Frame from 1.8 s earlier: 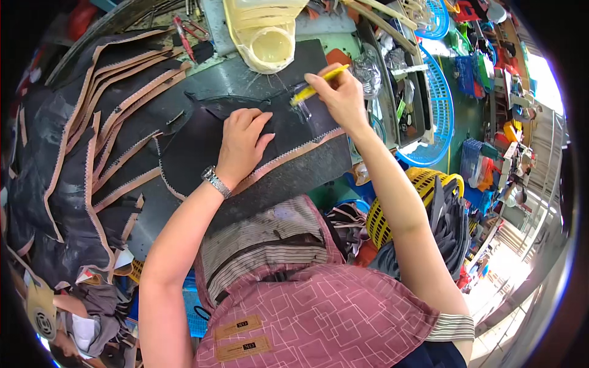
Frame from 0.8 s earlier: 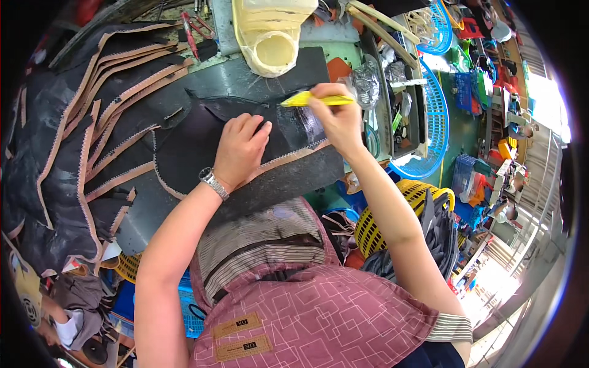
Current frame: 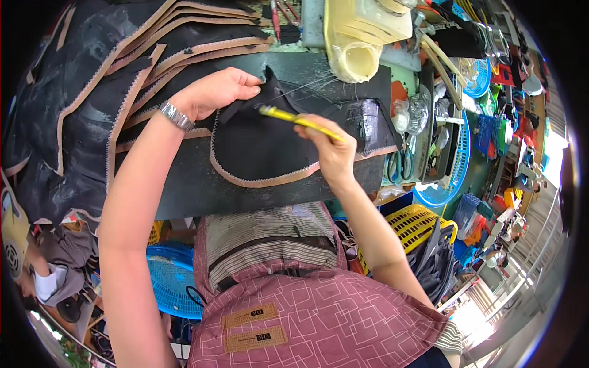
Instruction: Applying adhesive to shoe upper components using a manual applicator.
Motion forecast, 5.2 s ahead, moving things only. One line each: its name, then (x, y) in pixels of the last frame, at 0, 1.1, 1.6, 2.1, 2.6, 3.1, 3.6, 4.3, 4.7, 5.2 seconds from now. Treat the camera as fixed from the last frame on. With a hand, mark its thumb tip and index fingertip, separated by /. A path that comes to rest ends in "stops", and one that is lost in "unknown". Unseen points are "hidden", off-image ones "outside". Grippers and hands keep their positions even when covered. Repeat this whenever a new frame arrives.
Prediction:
yellow glue brush: (299, 121) (396, 69) (268, 154) (311, 164) (302, 119) (279, 183) (381, 94) (385, 55) stops
black shoe upper with tan trim: (290, 138) (284, 136) (281, 137) (286, 130) (285, 135) (288, 131) hidden (84, 88) stops
stack of black shoe uppers: hidden hidden hidden hidden hidden hidden hidden (209, 12) (213, 12) outside
left hand: (258, 93)/(267, 97) (240, 91)/(243, 84) (247, 87)/(244, 83) (246, 87)/(246, 82) (244, 86)/(245, 84) (248, 100)/(251, 98) unknown
right hand: (319, 122)/(315, 113) (407, 66)/(402, 68) (267, 153)/(262, 151) (316, 166)/(307, 161) (317, 130)/(312, 118) (287, 183)/(271, 180) (392, 102)/(389, 89) (269, 86)/(270, 72) (230, 15)/(217, 24) outside

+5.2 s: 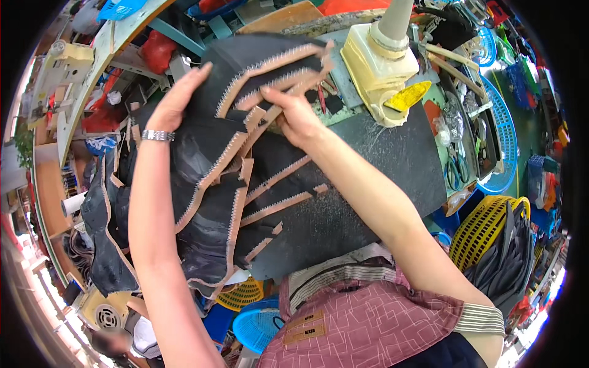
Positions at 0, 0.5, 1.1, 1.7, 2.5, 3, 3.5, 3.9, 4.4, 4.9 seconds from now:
black shoe upper with tan trim: (189, 161) (189, 161) (189, 161) (189, 161) (189, 161) (203, 224) (210, 234) (220, 233) (229, 230) (206, 216)
stack of black shoe uppers: (258, 83) (289, 85) (281, 61) outside (385, 218) (351, 216) stops
stack of black shoe uppers: hidden hidden hidden hidden hidden (248, 176) (234, 182) (213, 191) (273, 133) (275, 115)
left hand: (206, 68)/(216, 71) (318, 100)/(286, 62) (234, 60)/(222, 54) unknown
right hand: (266, 90)/(266, 79) (342, 63)/(324, 61) (265, 60)/(271, 54) unknown

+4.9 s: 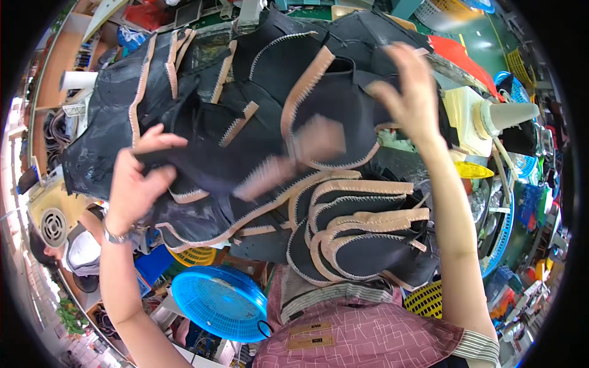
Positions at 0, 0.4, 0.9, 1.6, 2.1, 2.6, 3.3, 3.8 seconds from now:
black shoe upper with tan trim: (230, 166) (101, 86) (23, 143) (175, 165) stops
stack of black shoe uppers: (359, 235) (359, 235) (359, 235) (359, 235) (359, 235) (359, 235) (359, 235) (376, 244)
stack of black shoe uppers: (354, 106) (364, 60) (344, 63) (326, 63) (339, 110) stops
black shoe upper with tan trim: hidden hidden hidden (295, 147) (278, 137) (241, 87) (344, 67) (351, 72)
left hand: (168, 172)/(175, 160) (39, 133)/(42, 115) unknown
right hand: (380, 82)/(393, 49) (338, 28)/(359, 10) (340, 112)/(344, 110) (338, 104)/(349, 94) (359, 87)/(355, 54) (360, 81)/(351, 52) (450, 222)/(459, 207) (408, 267)/(427, 242)

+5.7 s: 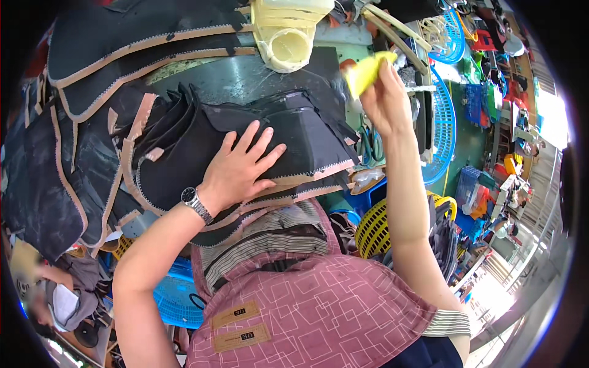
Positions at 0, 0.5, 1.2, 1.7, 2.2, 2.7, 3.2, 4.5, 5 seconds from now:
yellow glue brush: (367, 73) (336, 96) (350, 73) (269, 105) (178, 204) (330, 53) (227, 157) (272, 148) (371, 58)
black shoe upper with tan trim: (248, 152) (248, 152) (248, 152) (248, 152) (248, 152) (248, 152) (248, 152) (238, 154) (28, 196)
left hand: (270, 183)/(283, 146) (266, 184)/(280, 149) (286, 195)/(288, 149) (160, 120)/(159, 110) (163, 122)/(165, 117) (154, 142)/(157, 116) (160, 124)/(165, 107) (166, 137)/(166, 129) unknown
right hand: (366, 63)/(353, 63) (317, 103)/(336, 103) (358, 83)/(354, 79) (275, 102)/(269, 103) (197, 207)/(179, 200) (333, 55)/(329, 54) (243, 145)/(228, 144) (299, 159)/(285, 151) (385, 68)/(375, 64)

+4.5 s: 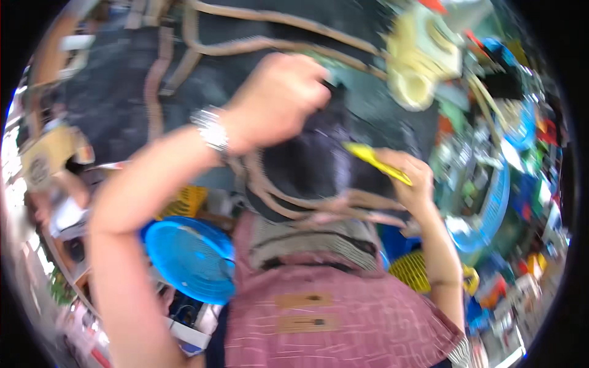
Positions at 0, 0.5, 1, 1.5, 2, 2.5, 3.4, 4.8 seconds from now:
yellow glue brush: (377, 162) (467, 122) (440, 100) (429, 140) (419, 195) (452, 120) (283, 172) (320, 185)
black shoe upper with tan trim: (327, 156) (105, 88) (130, 90) stops
right hand: (393, 180)/(388, 169) (474, 134)/(468, 128) (440, 101)/(437, 98) (433, 132)/(430, 138) (411, 178)/(424, 181) (458, 132)/(450, 130) (304, 180)/(295, 166) (332, 178)/(319, 176)

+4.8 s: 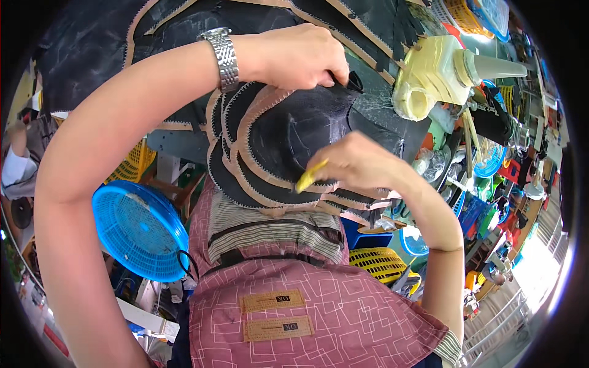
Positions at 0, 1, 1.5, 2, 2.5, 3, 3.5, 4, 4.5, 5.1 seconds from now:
yellow glue brush: (310, 176) (365, 133) (447, 150) (445, 127) (443, 136) (439, 131) (417, 164) (412, 161) (408, 177) (429, 107)
black shoe upper with tan trim: (318, 133) (315, 146) (325, 145) (332, 155) (335, 154) (122, 22) stops
left hand: (329, 81)/(338, 78) (314, 94)/(319, 89) (330, 114)/(341, 92) (326, 125)/(350, 116) (356, 134)/(370, 130) (94, 38)/outside (347, 188)/(372, 170) (347, 187)/(368, 169) (341, 182)/(360, 159) (348, 150)/(370, 114)
right hand: (324, 171)/(311, 165) (375, 144)/(376, 134) (448, 158)/(444, 150) (452, 132)/(445, 127) (449, 140)/(441, 136) (444, 134)/(438, 131) (434, 152)/(423, 147) (411, 153)/(415, 157) (413, 172)/(412, 174) (429, 121)/(428, 117)

